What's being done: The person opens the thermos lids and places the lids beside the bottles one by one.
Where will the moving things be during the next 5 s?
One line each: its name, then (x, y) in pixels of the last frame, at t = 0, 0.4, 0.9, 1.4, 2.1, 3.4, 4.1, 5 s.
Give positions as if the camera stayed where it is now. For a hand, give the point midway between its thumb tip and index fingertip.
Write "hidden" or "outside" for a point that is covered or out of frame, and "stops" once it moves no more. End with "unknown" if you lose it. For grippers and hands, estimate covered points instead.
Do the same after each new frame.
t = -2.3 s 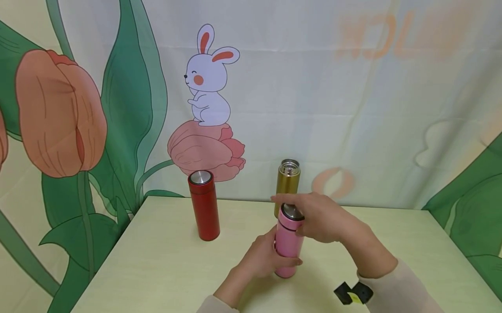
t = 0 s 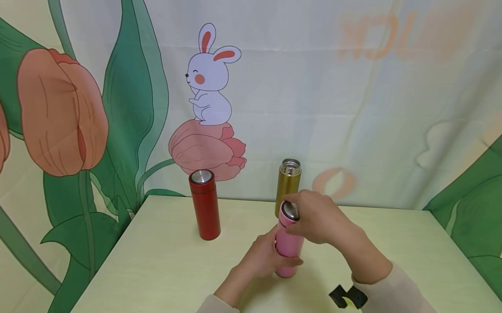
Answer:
pink thermos lid with steel top: (290, 214) (291, 215) (292, 215) (294, 215) (295, 212) (312, 203) (320, 216) (317, 241)
right hand: (276, 210) (278, 209) (280, 208) (281, 210) (281, 206) (295, 199) (302, 209) (302, 231)

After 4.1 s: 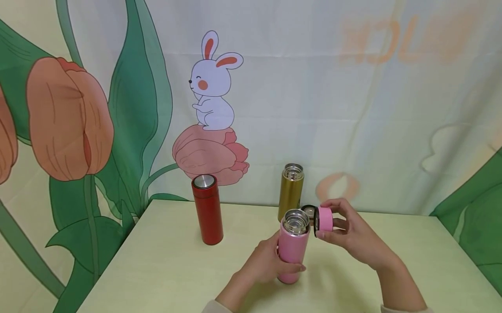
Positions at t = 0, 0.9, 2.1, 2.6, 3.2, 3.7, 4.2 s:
pink thermos bottle: (293, 248) (292, 248) (292, 248) (291, 248) (291, 248) (291, 248) (284, 242)
pink thermos lid with steel top: (323, 221) (321, 246) (322, 250) (325, 250) (324, 251) (324, 251) (318, 253)
left hand: (290, 239) (289, 239) (289, 241) (289, 242) (286, 243) (284, 242) (278, 238)
right hand: (305, 213) (305, 236) (304, 240) (306, 241) (307, 242) (306, 243) (300, 243)

